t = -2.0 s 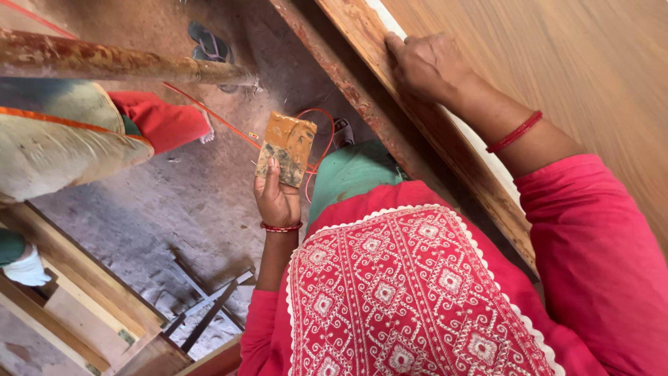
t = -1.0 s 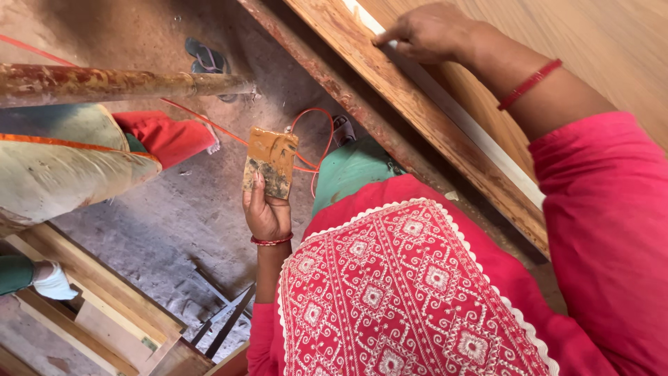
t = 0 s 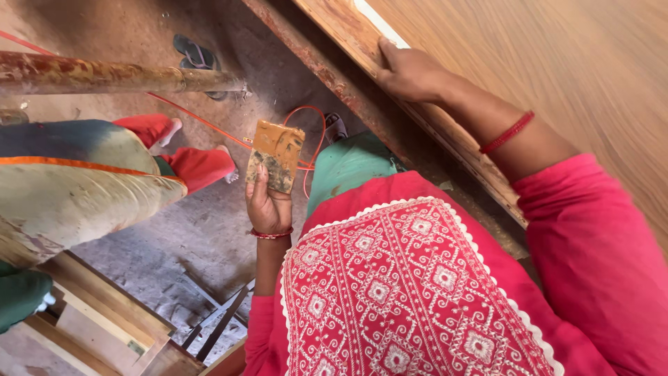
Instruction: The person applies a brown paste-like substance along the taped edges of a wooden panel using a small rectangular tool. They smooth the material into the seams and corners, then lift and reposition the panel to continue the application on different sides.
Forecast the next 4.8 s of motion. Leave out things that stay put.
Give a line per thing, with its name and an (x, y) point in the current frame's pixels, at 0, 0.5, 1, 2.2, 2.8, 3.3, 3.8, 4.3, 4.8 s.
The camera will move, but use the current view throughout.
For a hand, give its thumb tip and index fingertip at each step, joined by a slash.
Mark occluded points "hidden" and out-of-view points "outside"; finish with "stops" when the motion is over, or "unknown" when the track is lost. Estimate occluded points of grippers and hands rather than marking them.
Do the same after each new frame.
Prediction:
rectangular metal putty scraper coated with brown paste: (274, 156) (270, 158) (273, 154) (281, 168) (300, 187) (340, 210) (372, 245) (372, 251) (369, 265)
left hand: (260, 169)/(262, 149) (256, 171)/(253, 149) (259, 168)/(262, 146) (266, 180)/(270, 158) (288, 199)/(290, 179) (325, 224)/(328, 205) (358, 257)/(362, 240) (359, 258)/(358, 229) (359, 277)/(356, 254)
right hand: (380, 72)/(379, 42) (395, 40)/(379, 29) (430, 79)/(413, 69) (386, 30)/(362, 13) (430, 60)/(405, 52) (407, 207)/(371, 199) (431, 262)/(401, 257) (476, 134)/(450, 111) (430, 73)/(397, 44)

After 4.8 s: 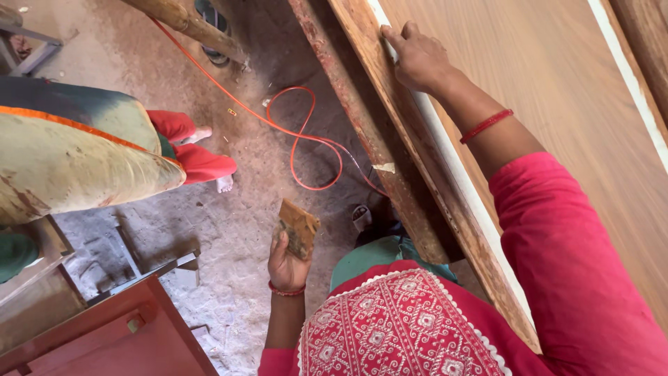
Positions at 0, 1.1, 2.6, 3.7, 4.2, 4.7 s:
rectangular metal putty scraper coated with brown paste: (297, 229) (290, 235) (367, 209) (263, 146) (257, 136) (251, 140)
left hand: (283, 236)/(289, 214) (276, 242)/(281, 225) (357, 203)/(365, 189) (248, 146)/(258, 132) (242, 136)/(254, 123) (237, 139)/(248, 125)
right hand: (405, 61)/(385, 26) (410, 48)/(383, 43) (434, 114)/(413, 94) outside outside outside

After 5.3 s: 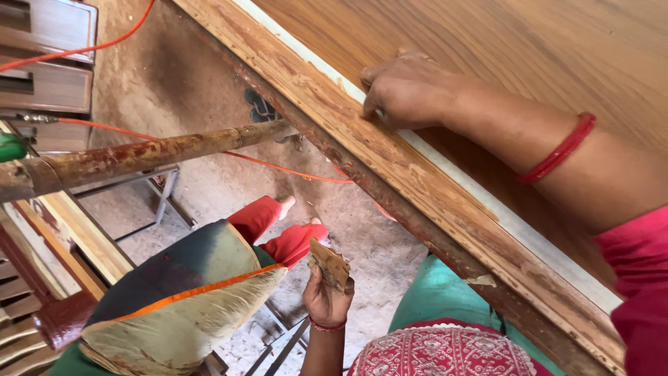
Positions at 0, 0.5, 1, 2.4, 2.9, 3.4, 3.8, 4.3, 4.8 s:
rectangular metal putty scraper coated with brown paste: (329, 265) (322, 268) (323, 264) (351, 287) (365, 342) (355, 359) (384, 340) (415, 373) (411, 346)
left hand: (315, 270)/(323, 250) (309, 274)/(318, 255) (312, 267)/(317, 247) (337, 291)/(349, 273) (353, 347)/(360, 329) (345, 366)/(347, 348) (368, 347)/(376, 325) (396, 374)/(391, 340) (392, 353)/(394, 324)
right hand: (388, 116)/(365, 118) (428, 141)/(396, 130) (462, 156)/(428, 131) (485, 203)/(453, 180) (472, 192)/(468, 180) (459, 185)/(455, 168) (459, 193)/(437, 173) outside outside/(440, 373)

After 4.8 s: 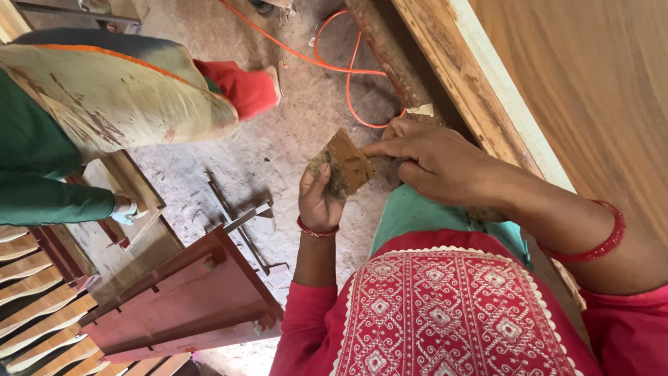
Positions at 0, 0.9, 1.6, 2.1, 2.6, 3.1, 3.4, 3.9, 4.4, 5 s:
rectangular metal putty scraper coated with brown paste: (342, 166) (323, 157) (322, 159) (333, 157) (321, 170) (315, 179) (307, 183) (305, 188) (317, 181) (321, 188)
left hand: (324, 166)/(332, 147) (306, 162)/(315, 144) (304, 164)/(310, 147) (315, 161)/(324, 145) (304, 176)/(311, 160) (299, 186)/(306, 173) (292, 190)/(299, 176) (291, 196)/(298, 179) (301, 190)/(309, 173) (304, 197)/(310, 179)
right hand: (405, 167)/(362, 146) (453, 7)/outside (470, 4)/outside (500, 54)/(462, 49) (478, 68)/(481, 55) (462, 82)/(464, 30) (495, 54)/(477, 26) (503, 60)/(475, 48) (535, 121)/(506, 109) (506, 126)/(501, 87)

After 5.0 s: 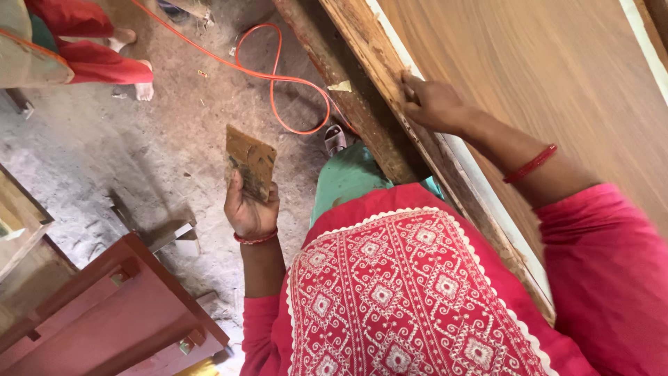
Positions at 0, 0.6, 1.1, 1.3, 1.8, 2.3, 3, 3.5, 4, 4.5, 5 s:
rectangular metal putty scraper coated with brown paste: (250, 164) (262, 155) (319, 145) (322, 148) (325, 166) (290, 201) (296, 216) (299, 221) (308, 217) (304, 226) (312, 219)
left hand: (233, 173)/(238, 154) (243, 165)/(250, 149) (297, 151)/(304, 135) (306, 151)/(314, 141) (313, 172)/(316, 159) (277, 212)/(278, 194) (283, 228)/(282, 208) (285, 231)/(284, 211) (295, 227)/(296, 207) (291, 238)/(291, 220) (298, 230)/(298, 211)
right hand: (409, 102)/(401, 71) (416, 79)/(407, 66) (407, 135)/(379, 111) (385, 150)/(352, 122) (357, 204)/(333, 195) (426, 82)/(410, 74) (418, 66)/(403, 56) (434, 86)/(410, 77) (474, 152)/(452, 144) (451, 147)/(449, 138) (456, 158)/(443, 128)

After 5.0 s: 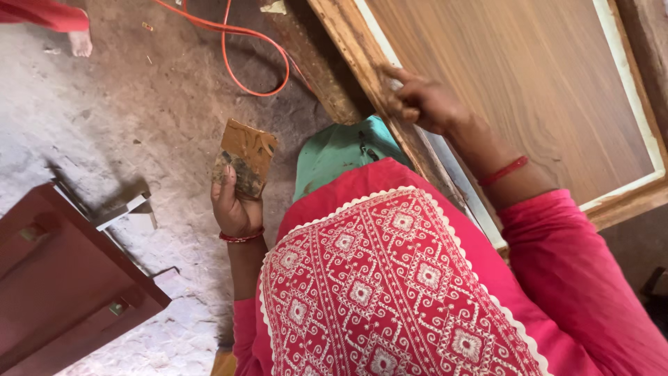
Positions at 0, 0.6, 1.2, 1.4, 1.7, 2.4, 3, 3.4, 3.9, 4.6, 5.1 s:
rectangular metal putty scraper coated with brown paste: (244, 159) (257, 167) (303, 177) (308, 193) (322, 202) (290, 233) (299, 244) (302, 251) (311, 246) (310, 254) (319, 260)
left hand: (228, 169)/(228, 150) (240, 179)/(242, 158) (288, 186)/(294, 172) (295, 201)/(301, 189) (306, 211)/(312, 202) (281, 242)/(280, 226) (288, 254)/(287, 235) (292, 262)/(289, 242) (301, 258)/(298, 238) (301, 266)/(297, 245) (309, 273)/(305, 252)
right hand: (399, 95)/(387, 66) (414, 90)/(392, 75) (381, 204)/(350, 173) (356, 225)/(329, 193) (362, 244)/(339, 219) (415, 114)/(399, 87) (391, 88)/(372, 72) (406, 90)/(383, 73) (442, 146)/(419, 133) (453, 166)/(443, 156) (440, 178)/(425, 154)

